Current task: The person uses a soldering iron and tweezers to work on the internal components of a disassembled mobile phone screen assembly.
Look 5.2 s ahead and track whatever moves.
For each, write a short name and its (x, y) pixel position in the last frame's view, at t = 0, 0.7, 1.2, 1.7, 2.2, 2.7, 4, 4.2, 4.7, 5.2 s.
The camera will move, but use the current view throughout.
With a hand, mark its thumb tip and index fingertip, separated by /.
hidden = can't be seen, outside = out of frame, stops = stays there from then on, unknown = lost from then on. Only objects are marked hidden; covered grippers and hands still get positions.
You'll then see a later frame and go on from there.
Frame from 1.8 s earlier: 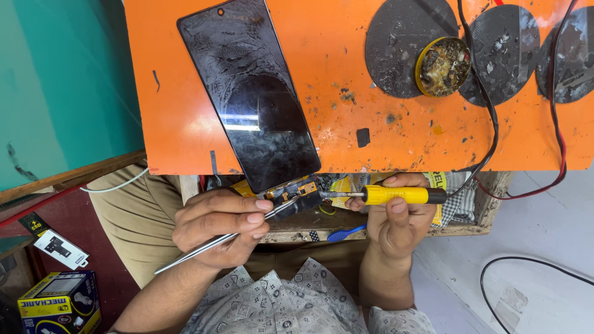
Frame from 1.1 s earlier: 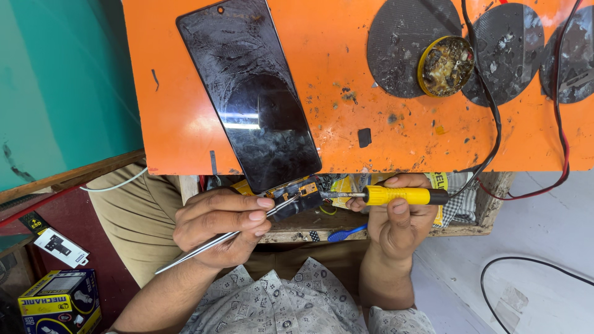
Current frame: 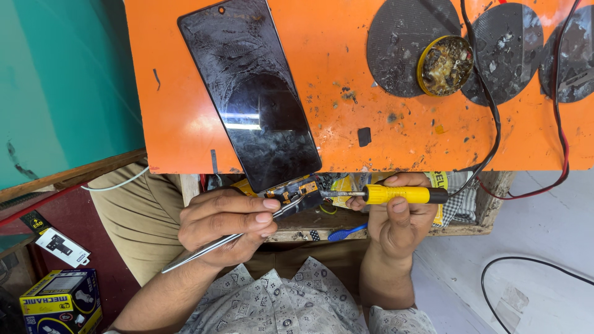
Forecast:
right hand: (401, 201)/(393, 179) (404, 196)/(393, 173) (402, 202)/(393, 181) (401, 201)/(392, 179) (404, 189)/(393, 165) (404, 186)/(394, 160) (401, 202)/(392, 181) stops

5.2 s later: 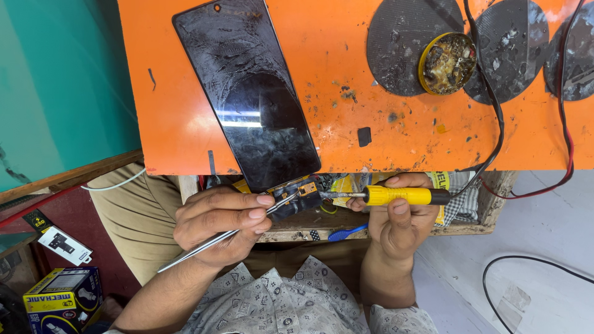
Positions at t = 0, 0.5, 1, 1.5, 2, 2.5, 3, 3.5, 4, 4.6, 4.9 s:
left hand: (272, 221)/(261, 213) (271, 222)/(258, 214) (271, 222)/(258, 214) (273, 222)/(261, 213) (277, 228)/(266, 217) (277, 223)/(265, 217) (276, 226)/(263, 217) (264, 226)/(253, 218) (264, 222)/(253, 218) (262, 225)/(249, 218) (263, 218)/(251, 213)

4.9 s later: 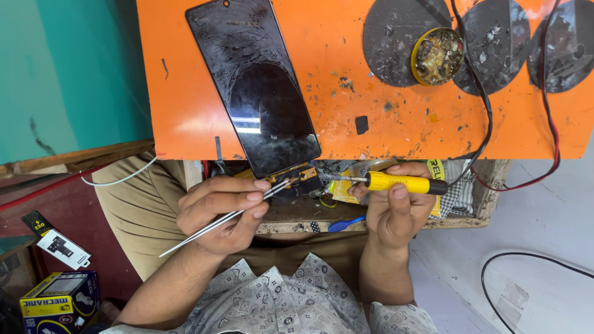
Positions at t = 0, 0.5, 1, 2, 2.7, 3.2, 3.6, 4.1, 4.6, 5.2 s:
yellow soldering iron: (395, 183) (393, 182) (393, 182) (394, 183) (399, 180) (399, 169) (401, 151) (402, 145) (400, 138) (395, 136)
metal tweezers: (225, 219) (228, 217) (229, 218) (221, 210) (217, 203) (213, 210) (134, 275) (243, 235) (243, 232) (248, 231)
left hand: (265, 199)/(254, 194) (271, 198)/(260, 193) (268, 202)/(258, 197) (255, 191)/(245, 185) (260, 182)/(251, 174) (249, 193)/(242, 183) (170, 241)/(181, 226) (277, 194)/(285, 183) (261, 189)/(287, 176) (270, 189)/(273, 182)
right hand: (400, 187)/(396, 171) (397, 186)/(393, 170) (398, 186)/(394, 170) (399, 187)/(393, 171) (402, 188)/(397, 168) (398, 174)/(408, 155) (433, 151)/(407, 140) (427, 139)/(416, 118) (405, 139)/(459, 114) (394, 141)/(405, 129)

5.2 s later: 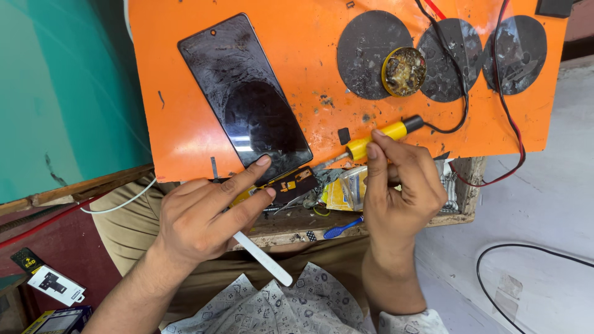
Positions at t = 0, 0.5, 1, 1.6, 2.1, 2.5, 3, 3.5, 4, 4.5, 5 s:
yellow soldering iron: (373, 141) (368, 130) (371, 128) (374, 135) (373, 143) (373, 143) (373, 143) (373, 143) (373, 143) (363, 135) (364, 135)
metal tweezers: (243, 240) (256, 231) (254, 236) (270, 234) (269, 233) (271, 231) (272, 231) (279, 235) (412, 178) hidden hidden
phone screen assembly with flex board: (247, 101) (243, 90) (243, 86) (244, 87) (241, 86) (241, 88) (241, 89) (243, 89) (241, 87) stops
left hand: (262, 199)/(264, 192) (260, 182)/(269, 180) (265, 185)/(275, 178) (273, 196)/(294, 181) (271, 193)/(292, 181) (276, 193)/(293, 180) (276, 194)/(294, 181) (279, 199)/(295, 178) (283, 187)/(294, 182) (275, 191)/(294, 175) (276, 194)/(295, 183)
right hand: (372, 146)/(381, 134) (355, 151)/(369, 125) (357, 150)/(374, 122) (364, 160)/(384, 140) (384, 174)/(408, 169) (384, 165)/(405, 160) (372, 185)/(376, 195) (277, 241)/(285, 228) (386, 156)/(407, 139) (359, 149)/(368, 129) (358, 148)/(367, 133)

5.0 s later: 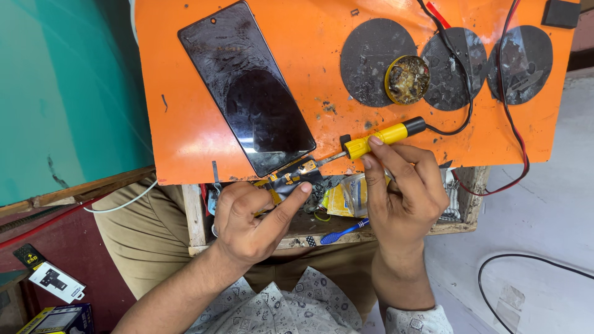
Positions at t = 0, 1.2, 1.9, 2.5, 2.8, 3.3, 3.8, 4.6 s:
metal tweezers: hidden (432, 195) (436, 230) (418, 221) (422, 185) (387, 197) (378, 194) (380, 193)
left hand: (284, 198)/(304, 188) (299, 187)/(307, 186) (289, 191)/(305, 189) (288, 197)/(306, 187) (283, 197)/(303, 186) (282, 195)/(301, 188) stops
right hand: (367, 154)/(377, 140) (426, 183)/(436, 156) (546, 216)/(469, 207) (508, 221)/(449, 210) (434, 200)/(455, 172) (376, 199)/(387, 187) (361, 190)/(376, 184) (365, 187)/(379, 183)

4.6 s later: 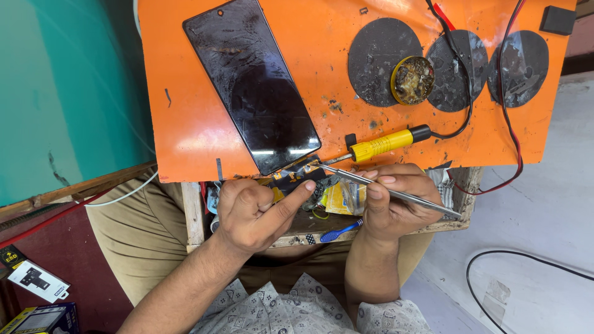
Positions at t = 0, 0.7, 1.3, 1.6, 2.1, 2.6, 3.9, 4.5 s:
metal tweezers: (388, 191) (385, 192) (384, 193) (386, 193) (386, 194) (381, 197) (387, 160) (388, 165)
left hand: (284, 193)/(308, 184) (284, 193)/(308, 184) (284, 190)/(309, 185) (285, 191)/(309, 186) (289, 189)/(310, 186) (291, 189)/(311, 186) (294, 196)/(308, 187) (295, 198)/(302, 198)
right hand: (373, 186)/(386, 181) (372, 188)/(385, 182) (368, 186)/(382, 181) (371, 188)/(384, 181) (372, 187)/(385, 183) (365, 190)/(381, 185) (360, 160)/(381, 163) (367, 161)/(380, 163)

